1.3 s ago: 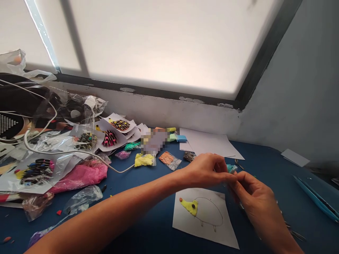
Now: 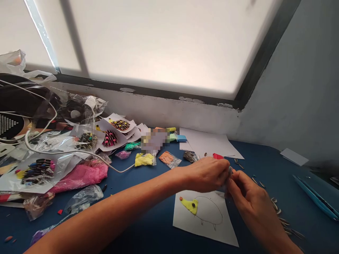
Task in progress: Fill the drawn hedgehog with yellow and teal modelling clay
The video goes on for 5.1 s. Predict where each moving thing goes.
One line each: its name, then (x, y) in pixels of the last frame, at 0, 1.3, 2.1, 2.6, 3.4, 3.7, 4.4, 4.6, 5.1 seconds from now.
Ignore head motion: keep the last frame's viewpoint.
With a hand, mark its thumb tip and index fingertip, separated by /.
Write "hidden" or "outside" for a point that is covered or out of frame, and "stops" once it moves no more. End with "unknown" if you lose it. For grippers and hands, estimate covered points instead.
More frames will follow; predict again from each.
small clear bag of teal clay: (230, 171) (227, 162) (231, 167) (230, 163) (228, 173) (223, 166) (219, 171) (218, 170) (222, 166)
left hand: (228, 173)/(220, 178) (226, 180)/(217, 185) (235, 186)/(225, 182) (228, 173)/(216, 177) (229, 181)/(226, 174) (223, 177)/(220, 167) (213, 171)/(214, 173) (213, 171)/(216, 172) (223, 160)/(221, 164)
right hand: (225, 176)/(229, 190) (227, 176)/(227, 184) (229, 176)/(235, 194) (234, 172)/(232, 183) (235, 173)/(235, 184) (231, 174)/(227, 168) (221, 179)/(221, 166) (222, 179)/(221, 167) (229, 175)/(229, 164)

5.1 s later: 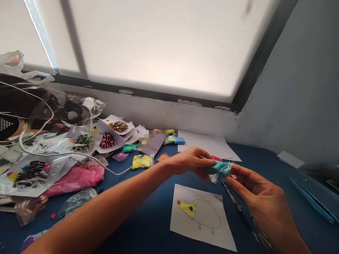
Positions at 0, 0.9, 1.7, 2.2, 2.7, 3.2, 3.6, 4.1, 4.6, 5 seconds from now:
small clear bag of teal clay: (219, 168) (214, 167) (212, 167) (213, 165) (214, 172) (217, 172) (215, 172) (212, 166) (215, 168) (211, 166)
left hand: (220, 163)/(219, 166) (215, 174)/(216, 171) (219, 168)/(219, 165) (220, 174)/(223, 166) (205, 172)/(205, 177) (228, 166)/(223, 173) (217, 171)/(216, 170) (219, 177)/(219, 172) (223, 171)/(221, 174) (223, 174)/(216, 170)
right hand: (226, 177)/(226, 166) (221, 176)/(222, 168) (222, 178)/(224, 169) (219, 179)/(224, 169) (215, 180)/(218, 169) (222, 176)/(229, 168) (219, 182)/(226, 171) (220, 181)/(224, 168) (222, 180)/(220, 164) (218, 180)/(219, 168)

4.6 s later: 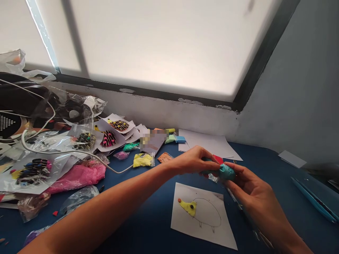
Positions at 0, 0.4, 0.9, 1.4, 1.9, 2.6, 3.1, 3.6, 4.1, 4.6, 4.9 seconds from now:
small clear bag of teal clay: (216, 167) (212, 166) (215, 170) (214, 170) (214, 167) (217, 173) (214, 168) (209, 167) (212, 170) (212, 170) (214, 173)
large lump of teal clay: (227, 172) (226, 175) (229, 179) (231, 182) (229, 176) (225, 179) (230, 176) (231, 176) (239, 182) (239, 184) (231, 186)
left hand: (224, 170)/(221, 173) (224, 173)/(217, 169) (225, 177)/(223, 175) (222, 174)/(221, 172) (218, 172)/(215, 168) (219, 181)/(216, 180) (217, 174)/(216, 172) (211, 174)/(213, 168) (215, 175)/(213, 170) (208, 174)/(213, 168) (215, 176)/(215, 172)
right hand: (222, 178)/(221, 163) (219, 178)/(220, 167) (222, 178)/(219, 176) (221, 177)/(221, 180) (226, 173)/(216, 169) (223, 173)/(214, 170) (222, 176)/(217, 168) (230, 175)/(223, 169) (229, 173)/(228, 176) (223, 181)/(229, 186) (226, 174)/(223, 179)

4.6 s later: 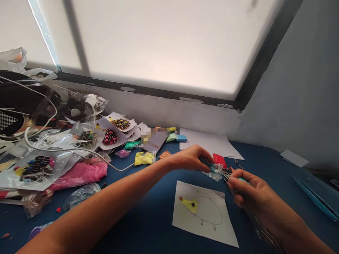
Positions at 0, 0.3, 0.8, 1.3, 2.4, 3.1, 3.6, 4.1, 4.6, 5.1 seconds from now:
small clear bag of teal clay: (215, 168) (217, 171) (215, 176) (213, 173) (189, 164) (182, 155) stops
large lump of teal clay: (241, 183) (233, 185) (232, 184) (228, 182) (228, 172) (220, 172) (220, 175) (223, 175) (226, 176) (226, 176)
left hand: (209, 173)/(215, 167) (217, 175)/(217, 170) (213, 183)/(212, 175) (213, 174)/(212, 173) (190, 159)/(199, 159) (234, 177)/(226, 181) (233, 171)/(227, 175) (233, 184)/(227, 184) (231, 169)/(228, 178) (234, 170)/(226, 181)
right hand: (225, 179)/(231, 185) (228, 173)/(225, 177) (223, 180)/(215, 177) (221, 178)/(215, 171) (227, 173)/(221, 163) (221, 180)/(219, 164) (222, 180)/(220, 162) (224, 178)/(218, 169) (224, 179)/(219, 169) (225, 178)/(220, 173)

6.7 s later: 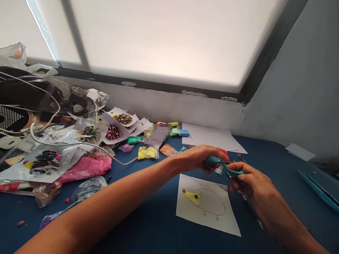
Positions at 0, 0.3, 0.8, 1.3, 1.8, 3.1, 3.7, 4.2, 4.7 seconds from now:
small clear bag of teal clay: (184, 149) (184, 149) (184, 149) (184, 149) (184, 149) (184, 149) (196, 155) (194, 157) (214, 166)
large lump of teal clay: (215, 162) (218, 168) (218, 163) (213, 161) (219, 162) (218, 164) (217, 188) (216, 192) (217, 191)
small piece of teal clay: hidden hidden (247, 180) (244, 182) hidden hidden (241, 190) hidden hidden
left hand: (226, 159)/(230, 162) (228, 166)/(225, 166) (232, 167)/(226, 174) (230, 153)/(228, 162) (225, 171)/(236, 160) (221, 175)/(228, 166) (193, 161)/(197, 153) (193, 155)/(196, 154) (223, 169)/(222, 162)
right hand: (234, 168)/(226, 170) (221, 171)/(220, 169) (227, 171)/(230, 177) (233, 166)/(230, 174) (237, 172)/(234, 176) (230, 166)/(226, 174) (216, 186)/(222, 195) (219, 186)/(221, 196) (227, 168)/(227, 184)

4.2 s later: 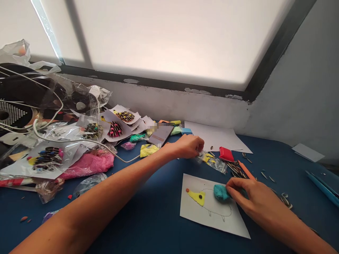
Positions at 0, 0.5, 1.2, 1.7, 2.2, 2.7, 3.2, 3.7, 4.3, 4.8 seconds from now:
small clear bag of teal clay: (198, 156) (221, 165) (228, 161) (230, 149) (242, 145) (236, 152) (228, 151) (230, 153) (233, 149) (235, 156)
small piece of teal clay: hidden hidden hidden (255, 176) (254, 177) (255, 176) (249, 162) (239, 160) (230, 156) hidden
left hand: (196, 154)/(200, 153) (229, 168)/(228, 161) (229, 165)/(225, 162) (224, 153)/(228, 150) (248, 164)/(231, 163) (231, 161)/(222, 163) (225, 154)/(221, 159) (230, 159)/(226, 165) (226, 158)/(219, 160) (229, 164)/(224, 168)
right hand: (224, 186)/(226, 197) (234, 167)/(233, 184) (232, 165)/(232, 181) (232, 163)/(232, 171) (232, 164)/(235, 174) (236, 164)/(237, 173) (247, 157)/(244, 159) (234, 160)/(242, 160) (234, 167)/(229, 160) (238, 165)/(232, 164)

